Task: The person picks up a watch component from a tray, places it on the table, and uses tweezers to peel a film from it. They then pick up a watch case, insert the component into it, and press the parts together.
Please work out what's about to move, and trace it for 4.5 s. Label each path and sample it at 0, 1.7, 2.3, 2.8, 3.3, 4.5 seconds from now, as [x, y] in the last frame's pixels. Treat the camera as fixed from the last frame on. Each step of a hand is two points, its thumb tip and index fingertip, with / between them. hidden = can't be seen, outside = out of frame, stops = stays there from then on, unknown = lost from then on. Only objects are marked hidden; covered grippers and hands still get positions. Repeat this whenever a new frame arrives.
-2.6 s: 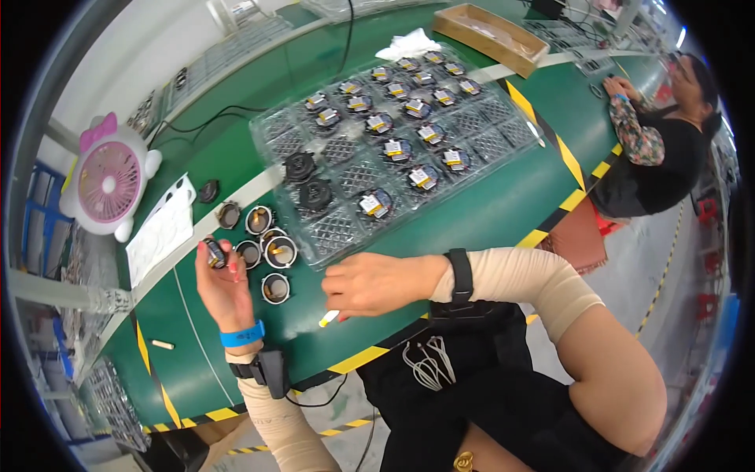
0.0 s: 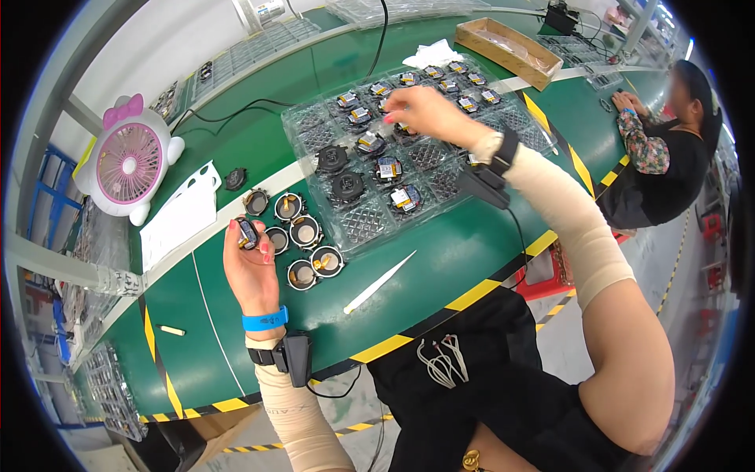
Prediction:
watch module with yellow-white label: [477, 79] [477, 79] [477, 79] [477, 79] [477, 79] [468, 95]
right hand: [392, 119]/[394, 115] [427, 138]/[425, 132] [452, 106]/[449, 101] [440, 118]/[443, 110] [440, 110]/[443, 102] [456, 98]/[460, 93]

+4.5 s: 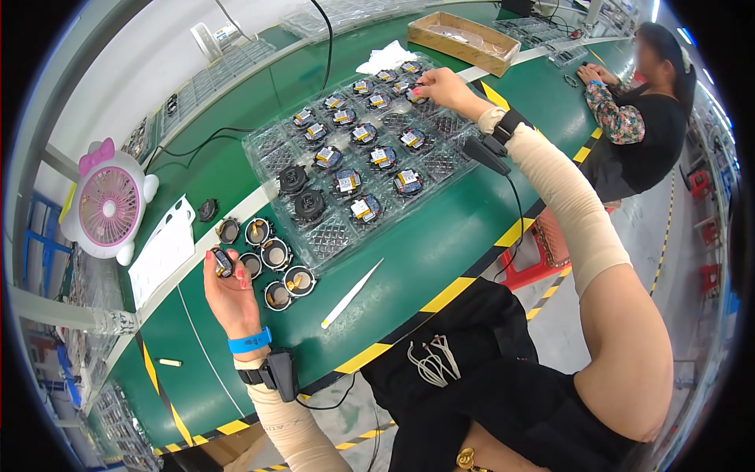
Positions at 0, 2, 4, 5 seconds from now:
right hand: [412, 98]/[416, 92] [428, 74]/[434, 68] [447, 117]/[443, 104] [423, 259]/[424, 254]

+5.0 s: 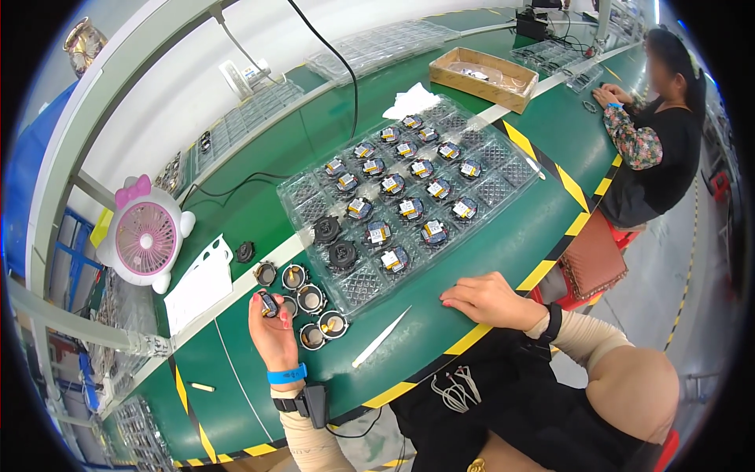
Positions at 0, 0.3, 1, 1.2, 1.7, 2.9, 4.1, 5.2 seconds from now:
round black watch module: hidden [267, 304] [267, 304] [266, 304] [268, 302] [324, 291] [399, 290] [371, 293]
metal tweezers with yellow end: [381, 337] [381, 337] [381, 337] [381, 337] [381, 337] [396, 335] hidden [428, 288]
right hand: [449, 303]/[450, 299] [449, 304]/[450, 299] [450, 303]/[452, 300] [450, 303]/[451, 299] [451, 302]/[453, 299] [413, 330]/[399, 328] [409, 209]/[418, 229] [414, 296]/[432, 288]

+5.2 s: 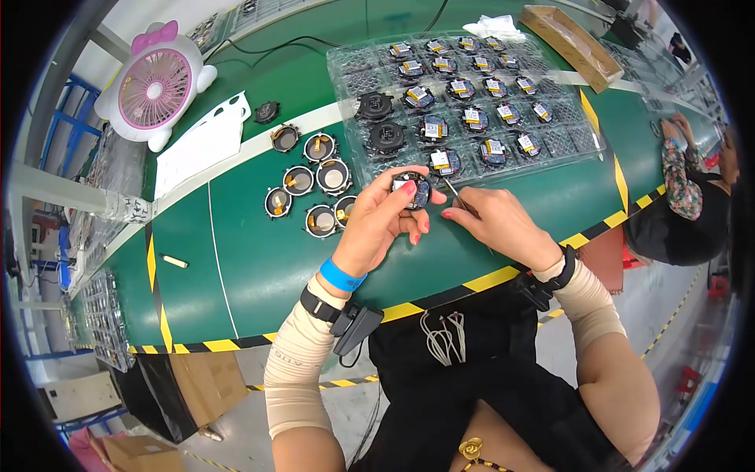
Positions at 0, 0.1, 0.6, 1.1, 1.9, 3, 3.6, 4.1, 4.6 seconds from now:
round black watch module: [410, 190] [409, 194] [422, 207] [429, 223] [445, 234] [459, 253] stops
metal tweezers with yellow end: [467, 209] [470, 213] [511, 178] [503, 166] [528, 141] [276, 146] [276, 169] [313, 130] [295, 144]
silver-rimmed watch case with ribbon: [298, 181] [298, 181] [298, 181] [298, 181] [298, 181] [280, 176] [271, 198] stops
silver-rimmed watch case with ribbon: [320, 147] [320, 147] [320, 147] [320, 147] [320, 147] [320, 147] [318, 149] [317, 150] [298, 164]
left hand: [408, 187]/[423, 169] [408, 188]/[424, 172] [424, 203]/[438, 195] [430, 221]/[446, 212] [450, 234]/[465, 233] [460, 259]/[471, 259] stops
right hand: [450, 211]/[470, 210] [457, 201]/[473, 203] [493, 180]/[494, 167] [484, 170]/[480, 164] [501, 129]/[491, 123] [288, 171]/[283, 159] [281, 187]/[277, 177] [326, 151]/[317, 134] [305, 164]/[297, 150]

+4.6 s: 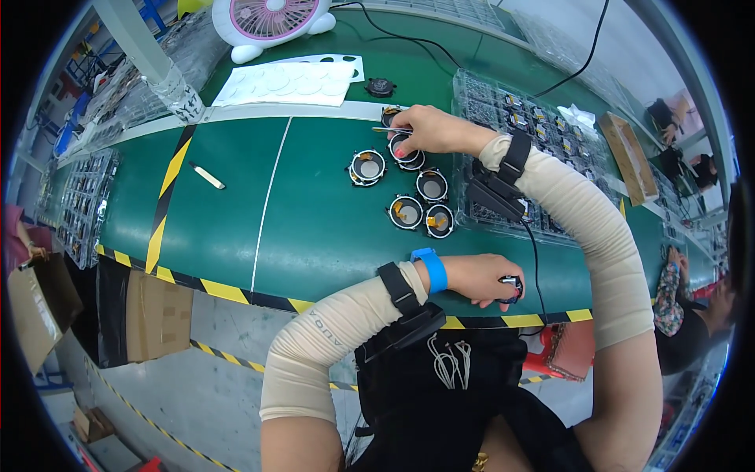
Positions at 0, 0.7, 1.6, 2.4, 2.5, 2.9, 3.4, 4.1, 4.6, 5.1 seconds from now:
round black watch module: [511, 289] hidden [508, 288] [510, 265] [503, 259] [487, 237] [497, 223] [526, 237] stops
metal tweezers with yellow end: [399, 130] [419, 131] [419, 161] [467, 174] [474, 208] [523, 238] [534, 240] hidden hidden hidden
right hand: [400, 152]/[395, 136] [422, 155]/[427, 143] [425, 184]/[423, 158] [469, 202]/[472, 183] [489, 207]/[491, 192] [523, 221]/[531, 221] [531, 227]/[537, 224] [546, 227]/[543, 225] [541, 233]/[541, 233] [540, 229]/[539, 231]

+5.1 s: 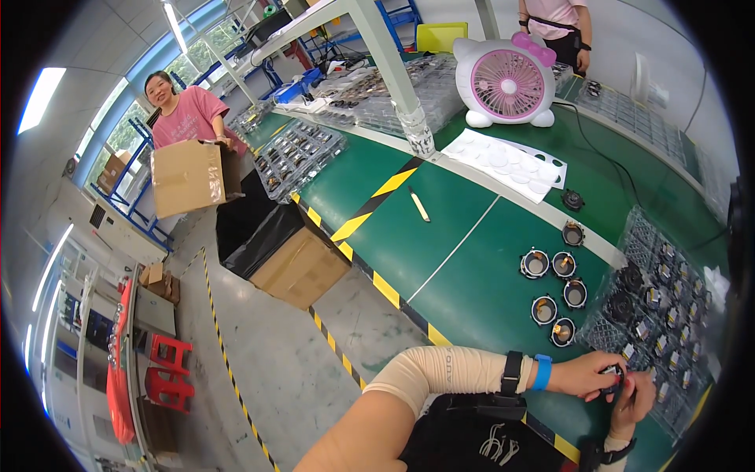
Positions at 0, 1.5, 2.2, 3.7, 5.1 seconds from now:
round black watch module: [611, 380] [610, 340] [530, 283] hidden hidden
metal tweezers with yellow end: hidden hidden [549, 351] [626, 351] hidden
silver-rimmed watch case with ribbon: [563, 332] [563, 332] [563, 332] [623, 320] [607, 336]
left hand: [616, 378]/[620, 379] [611, 337]/[624, 332] [526, 279]/[539, 267] [610, 323]/[621, 299] [602, 334]/[613, 318]
right hand: [629, 377]/[629, 379] [639, 360]/[640, 360] [554, 354]/[560, 346] [620, 355]/[620, 337] unknown

